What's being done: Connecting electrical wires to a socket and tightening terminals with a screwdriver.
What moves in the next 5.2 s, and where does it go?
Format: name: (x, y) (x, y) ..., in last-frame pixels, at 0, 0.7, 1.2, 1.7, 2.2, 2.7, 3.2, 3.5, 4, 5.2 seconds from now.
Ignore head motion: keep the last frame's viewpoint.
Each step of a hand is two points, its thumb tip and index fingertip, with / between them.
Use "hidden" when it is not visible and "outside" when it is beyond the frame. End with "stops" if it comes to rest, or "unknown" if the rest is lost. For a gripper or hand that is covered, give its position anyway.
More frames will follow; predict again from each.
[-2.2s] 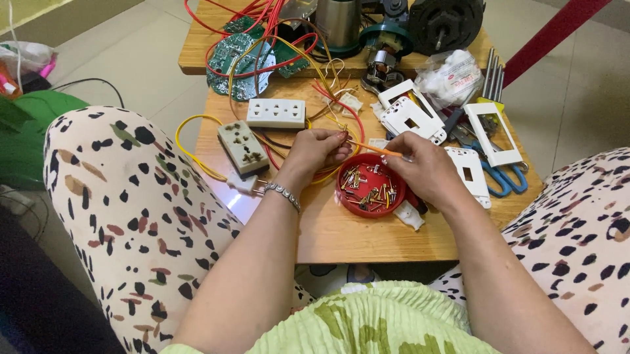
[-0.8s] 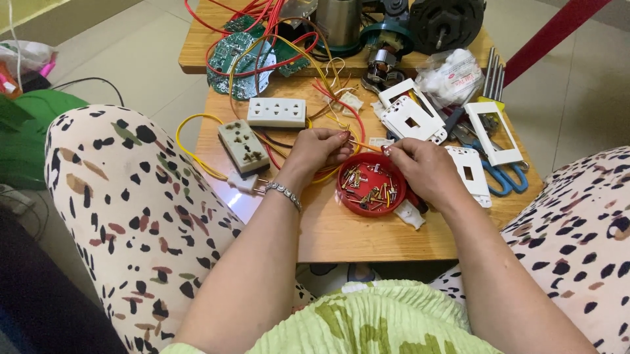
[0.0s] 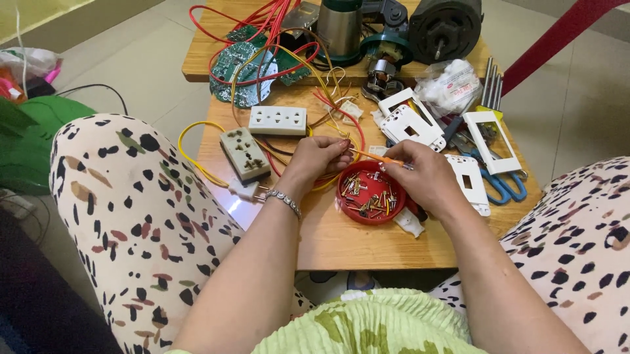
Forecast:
left hand: (344, 143)/(342, 144) (342, 143)/(343, 143) (343, 141)/(343, 142) (346, 140)/(345, 140) (347, 139)/(347, 139) (348, 140)/(346, 140) (353, 146)/(353, 143) (349, 145)/(350, 143) (352, 147)/(353, 143) (338, 118)/(335, 119)
right hand: (385, 170)/(387, 159) (390, 162)/(384, 170) (383, 165)/(382, 165) (386, 164)/(381, 160) (391, 159)/(383, 164) (387, 162)/(382, 160) (390, 164)/(383, 175) (379, 169)/(377, 165) (386, 166)/(381, 164) (381, 150)/(377, 138)

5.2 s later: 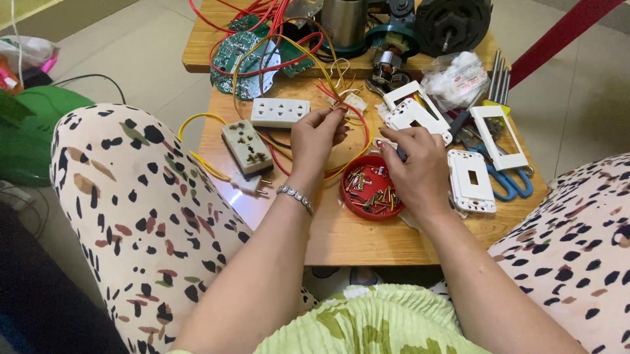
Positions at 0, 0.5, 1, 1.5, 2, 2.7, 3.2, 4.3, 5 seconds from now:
left hand: (342, 113)/(339, 113) (364, 114)/(365, 113) (352, 110)/(360, 112) (356, 112)/(366, 117) (339, 113)/(338, 115) (375, 122)/(374, 122) (375, 132)/(368, 131) (372, 163)/(379, 159) (382, 182)/(379, 176)
right hand: (385, 145)/(382, 133) (380, 140)/(379, 130) (392, 133)/(396, 128) (393, 137)/(385, 127) (389, 138)/(389, 136) (383, 142)/(381, 139) (391, 143)/(388, 139) (409, 145)/(406, 131) (407, 147)/(403, 134)

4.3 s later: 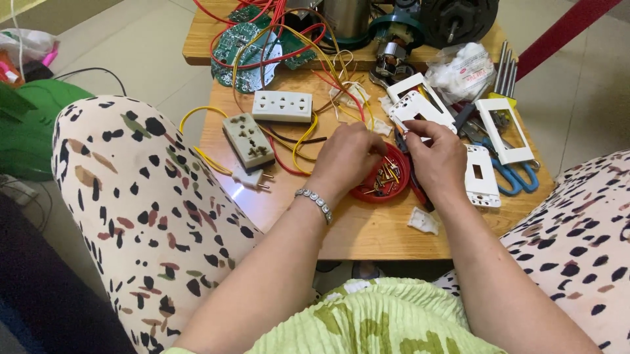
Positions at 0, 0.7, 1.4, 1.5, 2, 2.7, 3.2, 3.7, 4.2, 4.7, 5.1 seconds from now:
looped yellow wire: (295, 152) (295, 152) (295, 152) (295, 152) (295, 152) (295, 157) (293, 158) (346, 181) stops
small brass terminal: hidden hidden (367, 123) (364, 124) hidden hidden (346, 118) (335, 108) (341, 106) stops
left hand: (375, 157)/(381, 153) (385, 176)/(381, 171) (365, 133)/(367, 123) (362, 132)/(362, 123) (354, 128)/(351, 124) (353, 123)/(348, 116) (344, 119)/(340, 117) (340, 114)/(336, 111) (345, 109)/(343, 105) stops
right hand: (412, 139)/(408, 125) (410, 141)/(406, 128) (405, 140)/(399, 131) (403, 141)/(396, 131) (376, 142)/(372, 130) (367, 132)/(365, 125) (386, 124)/(383, 113) (374, 141)/(370, 134) (383, 138)/(375, 132) (379, 139)/(374, 137) (376, 141)/(375, 139)

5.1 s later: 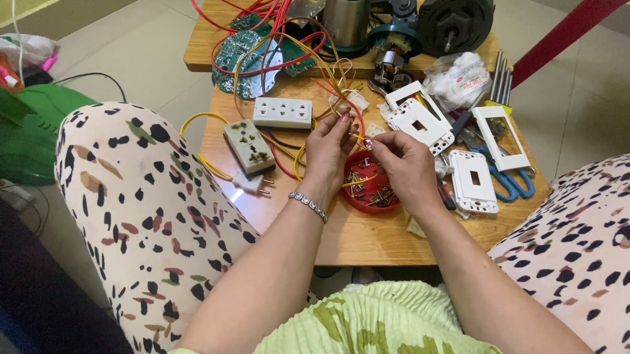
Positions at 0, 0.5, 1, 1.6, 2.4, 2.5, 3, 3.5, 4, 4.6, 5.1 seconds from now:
small brass terminal: (342, 113) (341, 113) (346, 115) (354, 120) (360, 121) (360, 121) (362, 122) (363, 121) (364, 119) (368, 118) (369, 119)
left hand: (347, 116)/(344, 111) (344, 115)/(342, 114) (343, 113)/(341, 112) (345, 117)/(344, 116) (352, 116)/(350, 116) (353, 117)/(350, 116) (355, 116)/(353, 116) (359, 116)/(357, 116) (361, 114)/(359, 112) (364, 115)/(365, 118) (363, 118)/(365, 123)

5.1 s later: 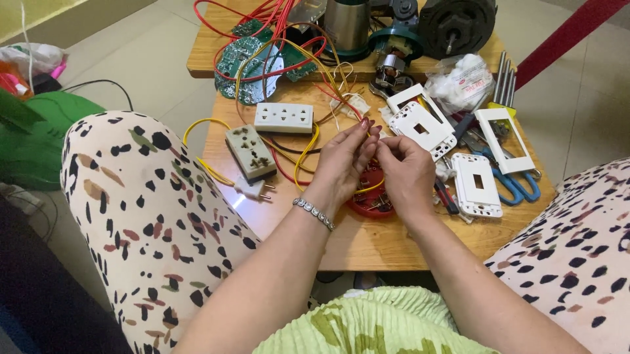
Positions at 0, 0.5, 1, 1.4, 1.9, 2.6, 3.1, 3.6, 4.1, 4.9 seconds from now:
orange screwdriver: hidden hidden (419, 166) (412, 152) (395, 140) (404, 126) (393, 139) (396, 138) (398, 137) (378, 140)
looped yellow wire: (358, 192) (346, 192) (345, 191) (345, 192) (345, 191) (347, 190) (351, 198) (351, 197) (353, 196) (347, 195)
small brass terminal: (369, 123) (359, 119) (353, 125) (352, 126) (352, 124) (352, 124) (369, 125) (368, 126) (370, 123) (356, 131)
left hand: (363, 122)/(365, 126) (357, 118)/(356, 118) (351, 129)/(350, 127) (349, 129)/(349, 128) (348, 128)/(348, 127) (349, 129)/(349, 127) (364, 125)/(366, 126) (363, 125)/(364, 127) (369, 123)/(369, 124) (351, 133)/(352, 132)
right hand: (381, 147)/(375, 147) (384, 143)/(374, 137) (421, 156)/(430, 156) (417, 166)/(424, 167) (403, 158)/(406, 145) (410, 144)/(405, 140) (375, 150)/(375, 146) (376, 148)/(378, 149) (378, 145)/(380, 147) (385, 151)/(384, 137)

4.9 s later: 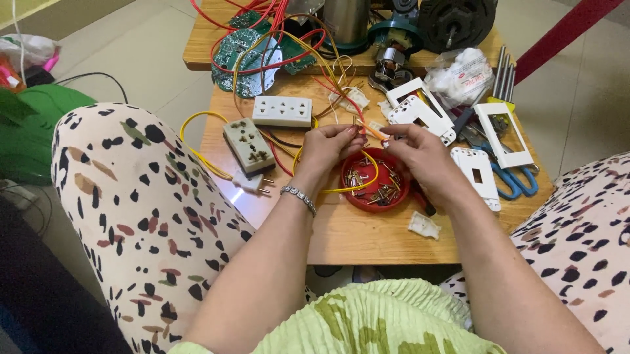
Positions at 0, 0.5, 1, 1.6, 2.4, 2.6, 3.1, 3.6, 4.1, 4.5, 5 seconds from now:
orange screwdriver: (379, 135) (393, 137) (391, 137) (391, 135) (395, 140) (404, 142) (396, 140) (394, 139) (392, 141) (400, 144) (391, 141)
right hand: (386, 145)/(384, 132) (411, 147)/(402, 138) (411, 149)/(402, 139) (410, 145)/(402, 133) (415, 143)/(411, 145) (407, 153)/(412, 137) (402, 148)/(407, 139) (413, 145)/(411, 145) (409, 146)/(404, 150) (403, 156)/(406, 148) (406, 147)/(403, 154)

